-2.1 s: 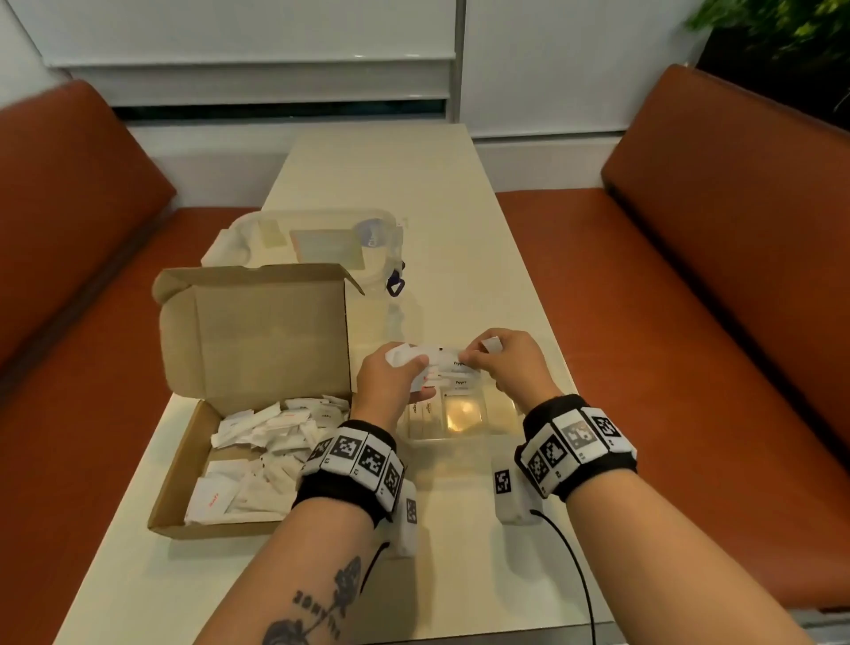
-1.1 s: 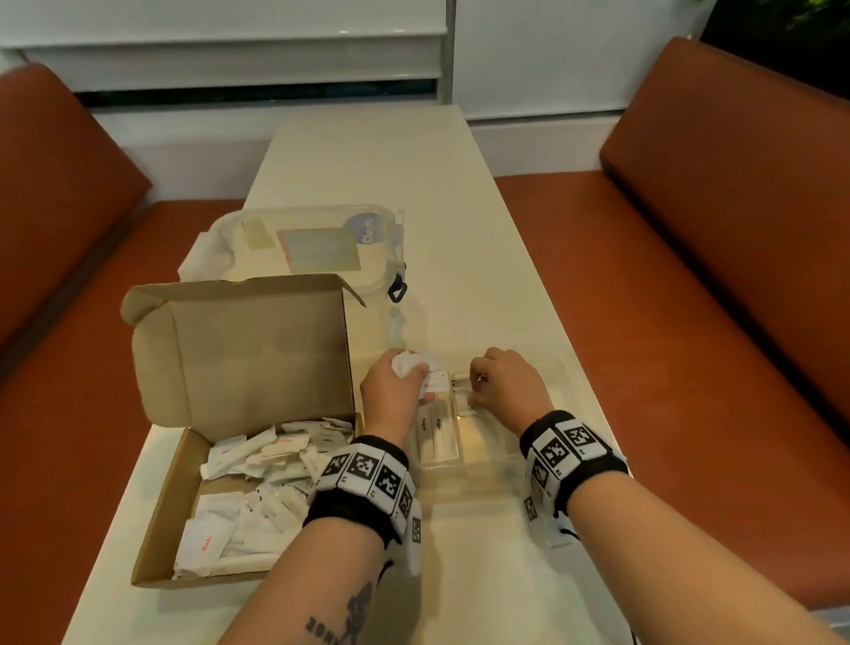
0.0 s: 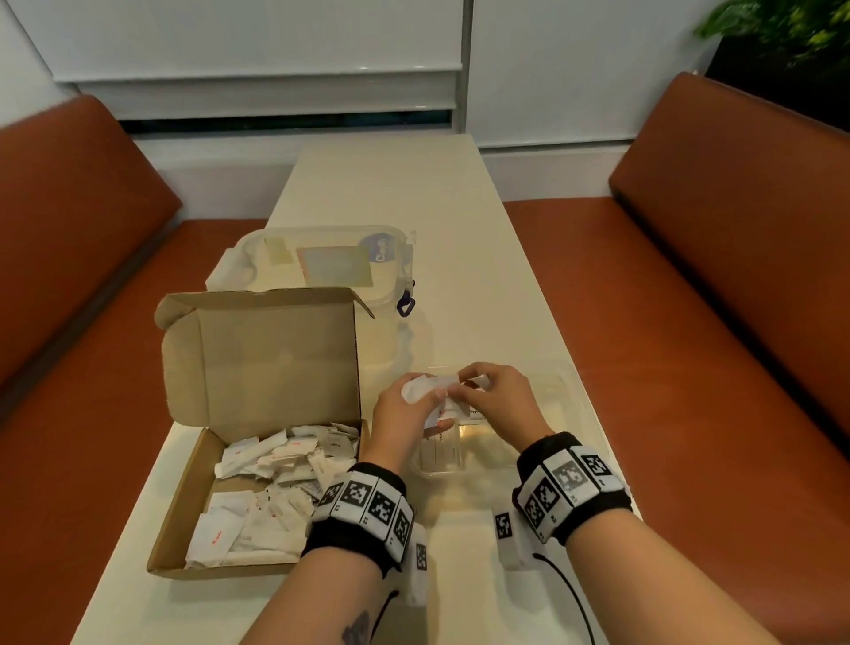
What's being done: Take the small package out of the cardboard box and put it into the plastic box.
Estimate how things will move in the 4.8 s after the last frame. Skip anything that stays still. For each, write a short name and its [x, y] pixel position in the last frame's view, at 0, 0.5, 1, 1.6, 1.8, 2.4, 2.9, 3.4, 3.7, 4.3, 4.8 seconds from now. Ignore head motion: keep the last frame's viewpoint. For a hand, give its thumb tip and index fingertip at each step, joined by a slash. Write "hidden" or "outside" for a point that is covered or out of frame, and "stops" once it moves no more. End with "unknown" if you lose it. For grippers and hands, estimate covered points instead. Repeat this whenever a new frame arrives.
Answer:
bunch of small white packets: [424, 392] [427, 395] [439, 397] [448, 399] [449, 400] [443, 401] [438, 393] [433, 388] [429, 383] [424, 361] [435, 366]
white packet with red print: [448, 388] [468, 384] [477, 399] [512, 394] [506, 397] [510, 402] hidden hidden hidden hidden hidden
left hand: [445, 390]/[438, 376] [441, 395]/[444, 385] [455, 395]/[455, 382] [454, 394]/[456, 379] [456, 395]/[459, 382] [453, 399]/[465, 396] [466, 394]/[466, 393] [441, 369]/[453, 378] [450, 371]/[454, 385] [438, 348]/[443, 347] [448, 355]/[455, 352]
right hand: [451, 383]/[454, 381] [484, 379]/[489, 383] [480, 387]/[481, 387] [509, 385]/[506, 388] [512, 384]/[507, 386] [511, 346]/[496, 341] [491, 358]/[476, 346] [455, 375]/[446, 363] [468, 417]/[457, 417] [462, 400]/[468, 394] [462, 380]/[469, 372]

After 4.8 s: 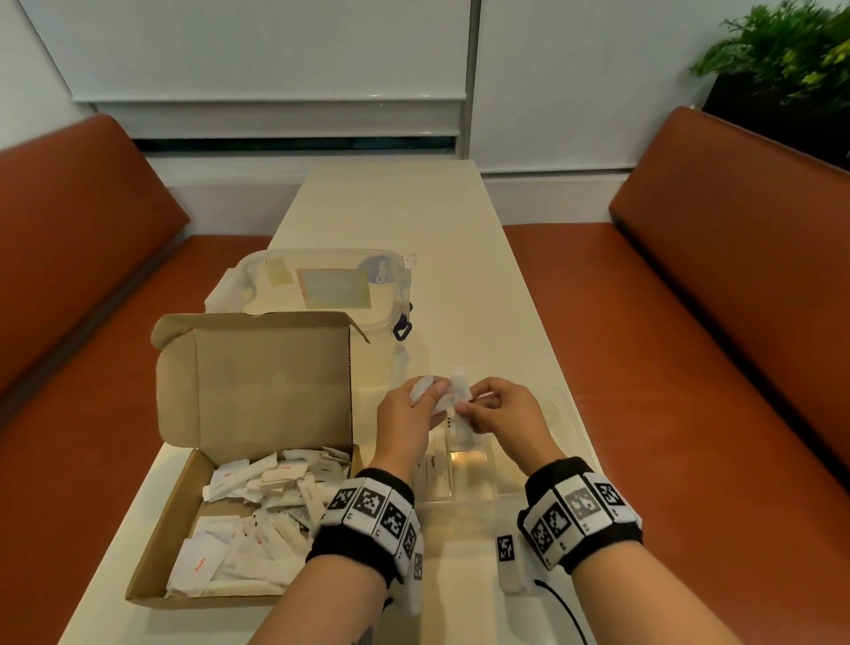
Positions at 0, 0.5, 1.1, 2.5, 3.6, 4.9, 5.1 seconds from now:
bunch of small white packets: [429, 392] [425, 399] [403, 384] [432, 413] [442, 421] [448, 428] [453, 429]
narrow white stick packet: [461, 398] [474, 382] [428, 460] hidden hidden hidden hidden
white packet with red print: hidden hidden hidden [479, 415] [509, 431] hidden hidden
left hand: [442, 382]/[449, 379] [441, 392]/[443, 391] [400, 380]/[408, 371] [443, 404]/[451, 396] [448, 406]/[457, 400] [455, 395]/[471, 409] [458, 391]/[478, 407]
right hand: [456, 408]/[463, 399] [458, 392]/[469, 382] [433, 451]/[434, 440] [487, 408]/[488, 408] [500, 430]/[503, 429] [451, 418]/[441, 385] [459, 408]/[458, 397]

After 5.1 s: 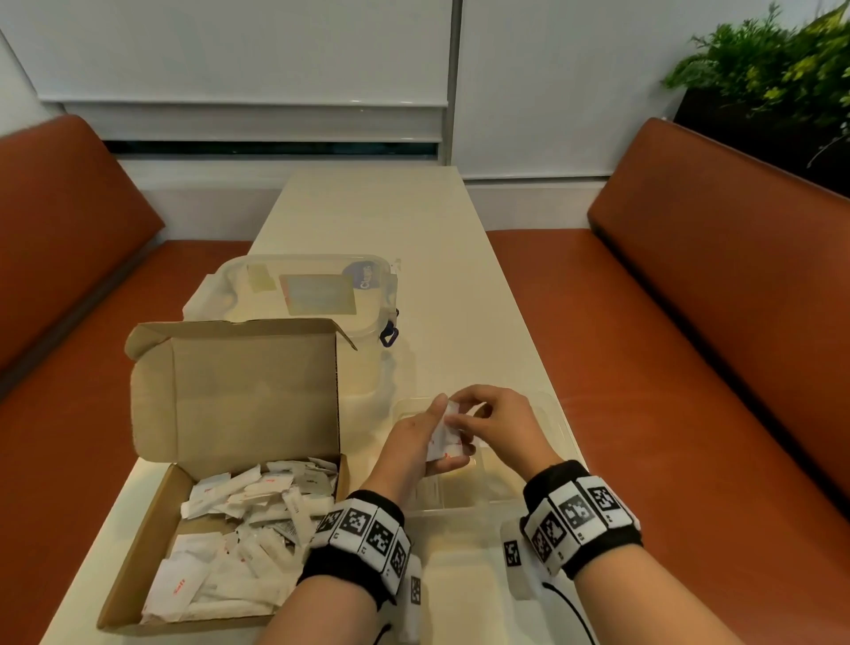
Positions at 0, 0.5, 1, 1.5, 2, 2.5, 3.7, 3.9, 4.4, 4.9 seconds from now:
bunch of small white packets: [442, 436] [431, 421] [427, 421] [429, 423] [434, 428] [448, 442] [448, 432] [446, 429] [433, 416] [435, 417]
white packet with red print: [450, 420] [466, 417] [491, 437] [494, 436] [494, 437] hidden hidden hidden hidden hidden
white packet with red print: hidden hidden hidden hidden hidden hidden [469, 423] [486, 410] [490, 439] [490, 437]
left hand: [447, 397]/[467, 413] [451, 417]/[454, 411] [432, 402]/[440, 398] [435, 402]/[444, 398] [434, 397]/[449, 404] [443, 392]/[467, 415] [466, 430]/[463, 417] [449, 418]/[447, 410] [430, 408]/[424, 397] [436, 409]/[428, 397]
right hand: [448, 415]/[447, 403] [465, 415]/[462, 404] [496, 427]/[494, 430] [495, 430]/[492, 422] [497, 430]/[493, 430] [443, 416]/[439, 407] [472, 419]/[474, 415] [491, 404]/[493, 405] [490, 432]/[491, 435] [494, 434]/[498, 434]

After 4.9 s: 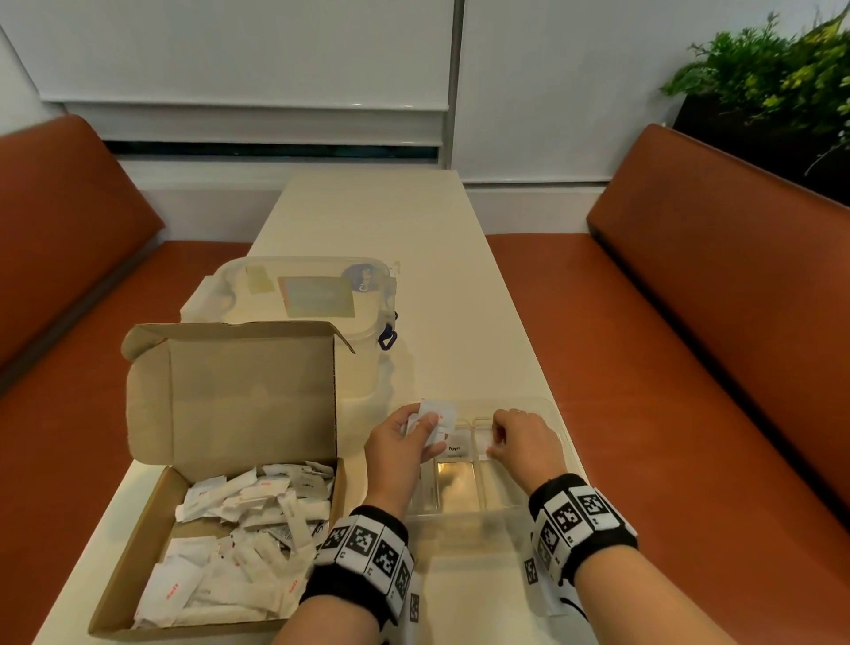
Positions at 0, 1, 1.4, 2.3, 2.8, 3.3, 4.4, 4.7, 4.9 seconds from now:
bunch of small white packets: [433, 422] [437, 432] [440, 434] [442, 434] [445, 433] [450, 435] [433, 434] stops
white packet with red print: hidden [486, 427] [486, 443] [487, 440] [493, 451] hidden hidden hidden hidden
white packet with red print: hidden hidden hidden hidden [468, 426] [469, 430] [487, 446] stops
left hand: [433, 413]/[426, 401] [439, 424]/[445, 408] [445, 425]/[451, 410] [443, 424]/[454, 410] [449, 417]/[449, 405] [467, 419]/[474, 414] [427, 435]/[447, 408] [427, 435]/[445, 407] [431, 429]/[443, 398]
right hand: [491, 439]/[496, 438] [487, 417]/[488, 421] [487, 439]/[487, 441] [493, 436]/[496, 431] [468, 414]/[471, 416] [465, 419]/[466, 402] [490, 430]/[487, 434] [492, 435]/[492, 430] [491, 436]/[495, 428]

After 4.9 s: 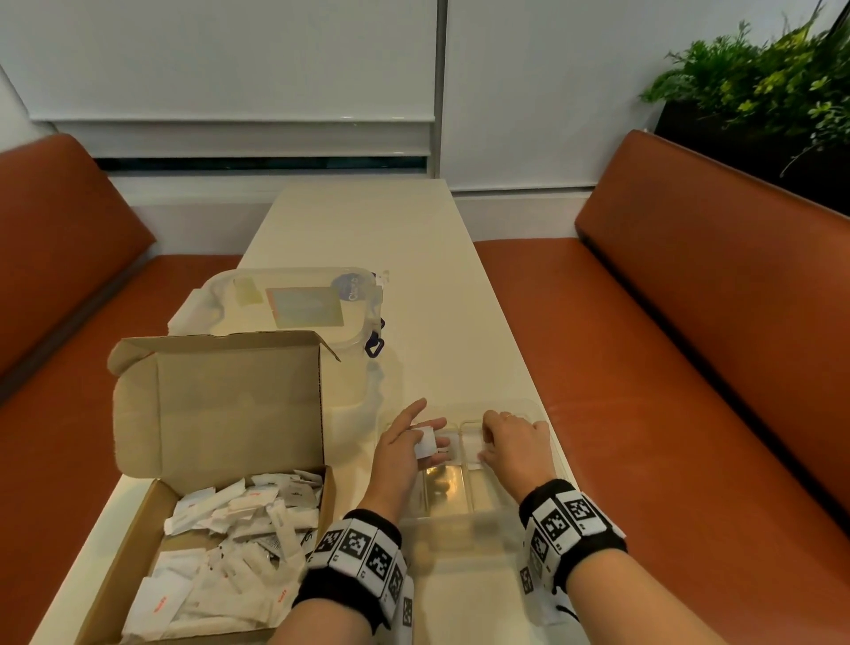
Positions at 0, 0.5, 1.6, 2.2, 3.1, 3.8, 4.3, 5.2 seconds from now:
white packet with red print: hidden [439, 424] [455, 423] [457, 440] [475, 445] stops
left hand: [418, 434]/[430, 403] [427, 423]/[431, 390] [442, 419]/[437, 405] [448, 435]/[449, 420] [374, 435]/[376, 401] [258, 522]/[274, 479] [274, 561]/[292, 486] [231, 482]/[213, 477]
right hand: [478, 440]/[482, 431] [450, 412]/[448, 409] [466, 415]/[462, 421] [460, 434]/[454, 431] [482, 441]/[485, 437] [308, 519]/[293, 517] [302, 513]/[278, 491] [289, 486]/[292, 481]

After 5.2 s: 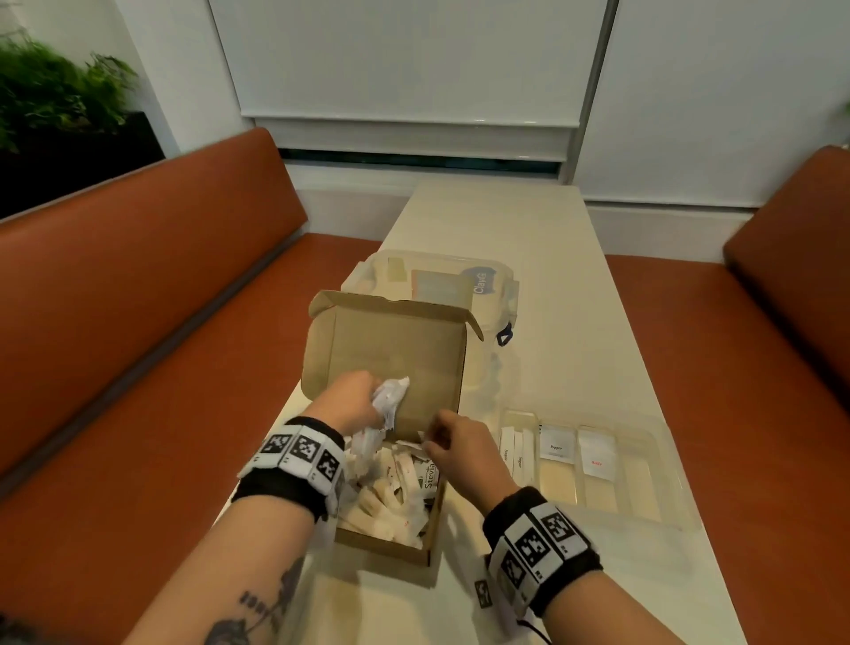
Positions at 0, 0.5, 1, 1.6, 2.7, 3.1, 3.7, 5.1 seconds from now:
handful of white packets and sticks: [386, 403] [377, 394] [382, 393] [370, 398] [382, 399] [383, 397] [494, 364] [543, 415]
narrow white stick packet: hidden hidden hidden hidden [401, 373] [392, 370] [504, 348] [594, 388]
left hand: [378, 422]/[369, 414] [382, 396]/[383, 388] [398, 393]/[403, 388] [378, 397]/[382, 390] [387, 397]/[388, 383] [387, 379]/[402, 377] [506, 360]/[514, 349] [549, 404]/[538, 378]
right hand: [425, 437]/[426, 434] [405, 398]/[399, 394] [403, 408]/[391, 385] [404, 408]/[396, 414] [401, 380]/[396, 382] [398, 377]/[395, 373] [515, 358]/[510, 345] [598, 389]/[597, 394]

